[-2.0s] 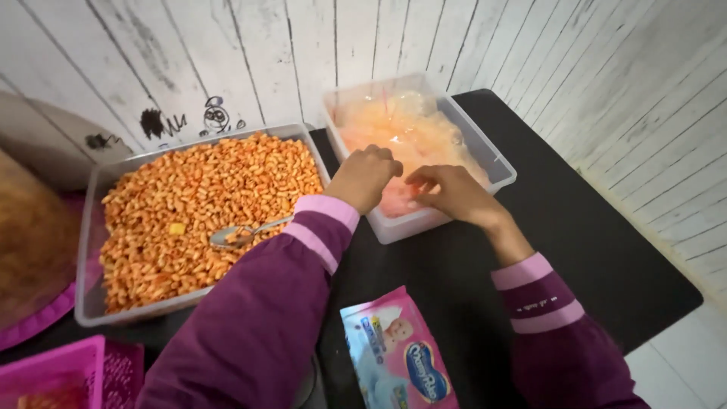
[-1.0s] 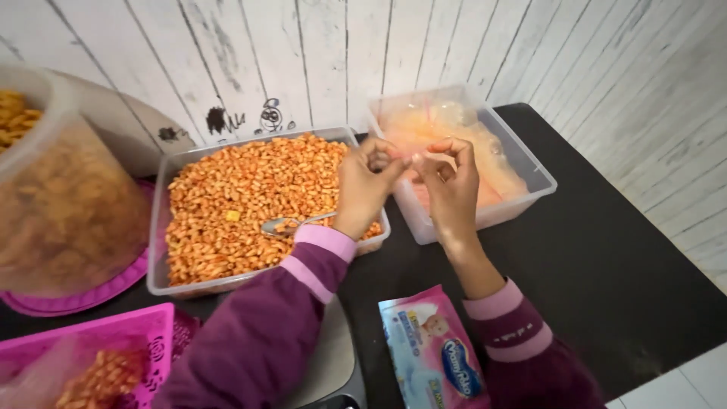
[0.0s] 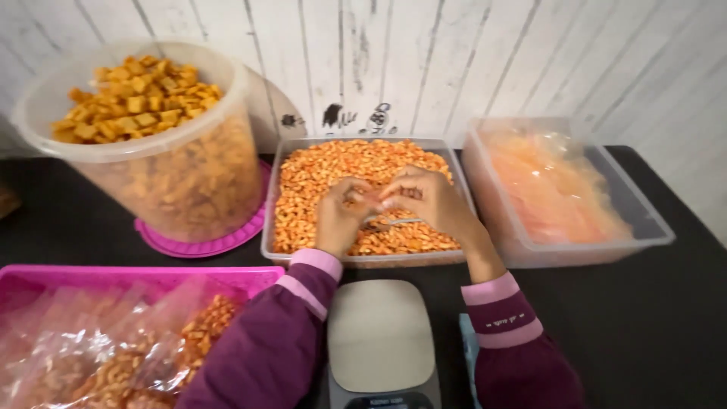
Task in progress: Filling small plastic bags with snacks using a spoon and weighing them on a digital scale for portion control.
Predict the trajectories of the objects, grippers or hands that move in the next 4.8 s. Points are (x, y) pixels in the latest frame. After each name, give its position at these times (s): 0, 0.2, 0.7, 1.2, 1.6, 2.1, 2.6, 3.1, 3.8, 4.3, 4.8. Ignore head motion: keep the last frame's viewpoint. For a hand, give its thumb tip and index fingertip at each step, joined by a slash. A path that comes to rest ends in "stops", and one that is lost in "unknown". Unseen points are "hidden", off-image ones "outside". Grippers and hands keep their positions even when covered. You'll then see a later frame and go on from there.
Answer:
metal spoon: (398, 222) (398, 222) (398, 222) (398, 222) (398, 222) (398, 222) (398, 222) (398, 222) (399, 224) (422, 206) (391, 196)
small clear zip bag: (375, 206) (374, 203) (386, 211) (380, 213) (373, 213) (373, 211) (369, 206) (368, 213) (364, 207) (357, 209) (352, 203)
left hand: (383, 201)/(372, 184) (391, 211)/(380, 186) (392, 205)/(391, 196) (388, 211)/(380, 206) (399, 222)/(394, 193) (390, 216)/(393, 196) (382, 208)/(381, 187) (398, 223)/(395, 199) (374, 213)/(368, 200) (362, 209)/(358, 202) (362, 202)/(353, 198)
right hand: (385, 206)/(382, 197) (385, 203)/(383, 192) (396, 201)/(393, 197) (391, 207)/(389, 196) (385, 218)/(379, 218) (387, 214)/(388, 214) (395, 214)/(373, 195) (398, 225)/(376, 215) (413, 222)/(415, 223) (448, 201)/(439, 196) (411, 181)/(403, 174)

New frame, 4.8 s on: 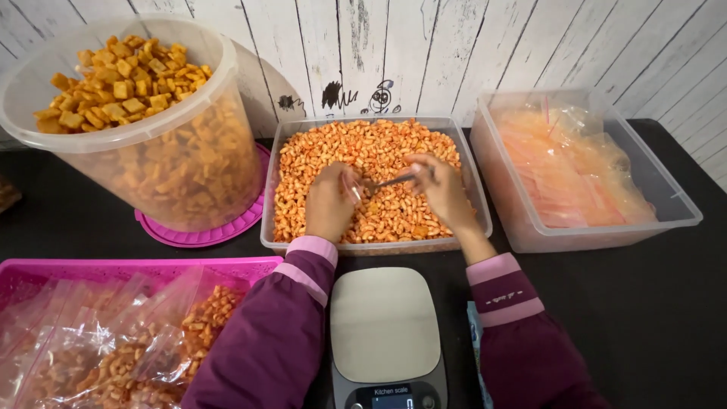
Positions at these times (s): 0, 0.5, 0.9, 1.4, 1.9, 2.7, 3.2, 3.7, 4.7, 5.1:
metal spoon: (393, 181) (424, 171) (407, 168) (386, 177) (412, 151) (434, 156) (409, 150) (409, 195) stops
small clear zip bag: (353, 189) (349, 183) (360, 193) (364, 193) (361, 188) (354, 187) (360, 184) (366, 199) (388, 339) (387, 337)
left hand: (363, 187)/(354, 184) (352, 176)/(350, 179) (366, 199)/(357, 185) (384, 206)/(367, 180) (386, 197)/(369, 172) (364, 196)/(357, 174) (374, 190)/(365, 160) (376, 180)/(370, 176) (372, 314)/(378, 304) (356, 295)/(357, 270)
right hand: (414, 164)/(406, 157) (465, 149)/(467, 135) (436, 141)/(442, 127) (399, 166)/(394, 147) (441, 140)/(433, 123) (472, 137)/(472, 126) (433, 138)/(421, 156) (435, 156)/(455, 130) (391, 321)/(388, 317) (436, 291)/(438, 278)

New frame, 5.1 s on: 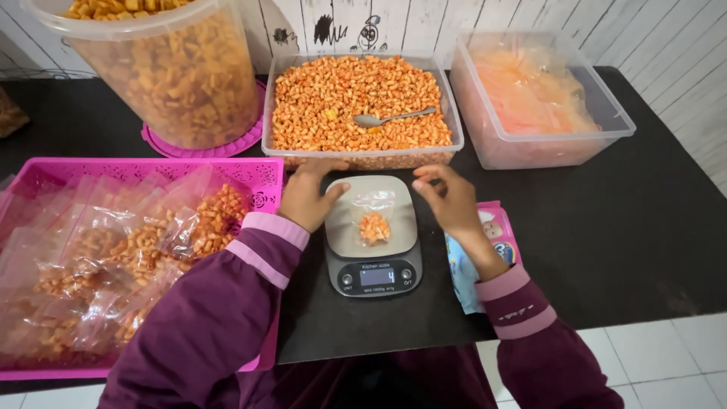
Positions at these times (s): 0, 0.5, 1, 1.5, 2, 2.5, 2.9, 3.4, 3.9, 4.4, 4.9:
metal spoon: (394, 117) (394, 117) (394, 117) (394, 117) (397, 118) (403, 88) (402, 94) (425, 71) (398, 75) (398, 79) (379, 84)
small clear zip bag: (374, 222) (374, 222) (373, 218) (365, 143) (366, 103) (367, 107) (360, 111) (355, 107) (354, 113) (358, 121) (363, 115)
left hand: (347, 186)/(348, 166) (349, 186)/(347, 167) (351, 191)/(354, 169) (390, 143)/(394, 127) (389, 99)/(386, 89) (380, 108)/(377, 88) (372, 105)/(360, 104) (360, 106)/(349, 98) (369, 119)/(356, 101) (363, 119)/(358, 110) (376, 115)/(366, 107)
right hand: (415, 181)/(417, 172) (414, 178)/(414, 169) (385, 197)/(379, 181) (375, 120)/(373, 111) (415, 113)/(412, 113) (422, 78)/(416, 68) (418, 69)/(416, 65) (453, 40)/(455, 30) (419, 40)/(419, 31) (415, 40)/(418, 36) (380, 56)/(381, 43)

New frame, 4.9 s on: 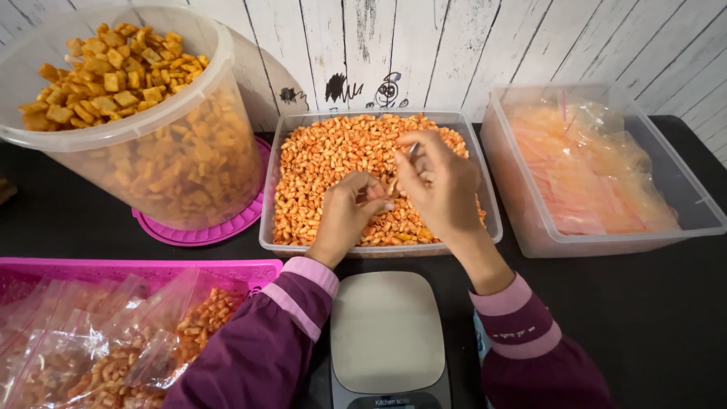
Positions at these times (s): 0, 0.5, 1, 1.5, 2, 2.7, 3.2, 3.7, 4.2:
metal spoon: (400, 173) (433, 159) (417, 192) stops
small clear zip bag: (381, 203) (384, 198) (386, 195) (406, 218) (385, 328) (385, 347) (385, 344) (355, 315) (168, 403)
left hand: (396, 207)/(384, 198) (394, 192)/(378, 186) (381, 181)/(369, 180) (402, 219)/(389, 200) (379, 313)/(377, 287) (355, 304)/(350, 278) (358, 310)/(357, 281) (360, 315)/(361, 311) outside
right hand: (403, 158)/(404, 143) (456, 132)/(453, 111) (458, 159)/(472, 128) (421, 198)/(424, 193) (403, 312)/(398, 301) (442, 291)/(439, 280) (410, 313)/(403, 293) (359, 323)/(360, 316) (380, 200)/(379, 196)

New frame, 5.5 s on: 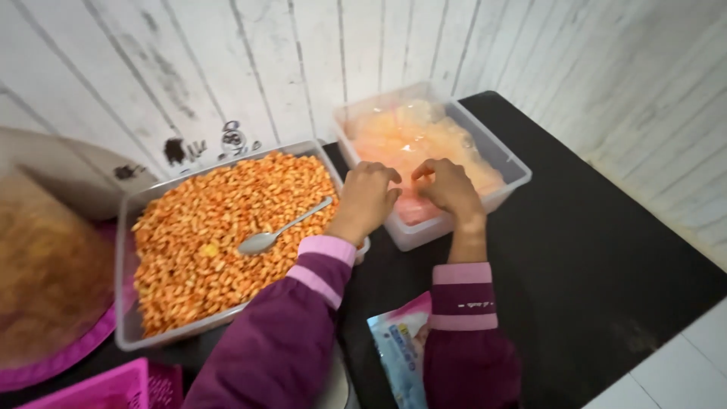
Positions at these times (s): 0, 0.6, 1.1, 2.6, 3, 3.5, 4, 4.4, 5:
metal spoon: (286, 227) (286, 227) (286, 227) (286, 227) (286, 227) (286, 226) (274, 230) (288, 230) (277, 208)
small clear zip bag: (409, 193) (416, 146) (250, 211) (232, 254) (234, 266) (231, 250) (210, 247) (217, 247) (223, 250)
left hand: (397, 190)/(398, 182) (409, 181)/(385, 149) (239, 229)/(234, 229) (226, 257)/(222, 261) (261, 269)/(237, 231) (244, 253)/(229, 250) (213, 247)/(200, 235) (215, 255)/(209, 240) (226, 257)/(215, 254)
right hand: (421, 193)/(414, 179) (452, 119)/(438, 117) (273, 192)/(285, 171) (251, 268)/(242, 271) (239, 268)/(224, 265) (308, 216)/(301, 210) (299, 222)/(296, 215) (283, 209)/(281, 204) (287, 180)/(292, 167)

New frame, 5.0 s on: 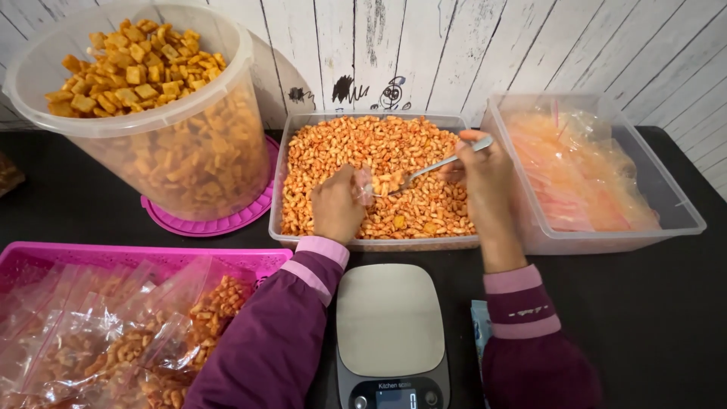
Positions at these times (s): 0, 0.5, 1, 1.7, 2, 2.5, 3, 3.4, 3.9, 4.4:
metal spoon: (432, 167) (398, 177) (434, 178) (393, 179) (410, 168) (423, 180) (419, 204) stops
small clear zip bag: (363, 187) (372, 188) (361, 182) (368, 189) (368, 182) (373, 191) (376, 199) (384, 287) (398, 324) (397, 324)
left hand: (363, 194)/(357, 188) (386, 197)/(374, 183) (371, 190)/(362, 178) (381, 204)/(370, 182) (388, 194)/(374, 168) (379, 173)/(390, 163) (396, 195)/(387, 171) (394, 269)/(394, 258) (379, 292)/(383, 275) (374, 286)/(369, 264)
right hand: (460, 144)/(462, 134) (410, 163)/(410, 143) (450, 157)/(451, 152) (405, 165)/(405, 156) (420, 160)/(418, 154) (446, 167)/(462, 141) (388, 188)/(389, 182) (395, 271)/(393, 265) (416, 287)/(414, 272) (441, 262)/(440, 254)

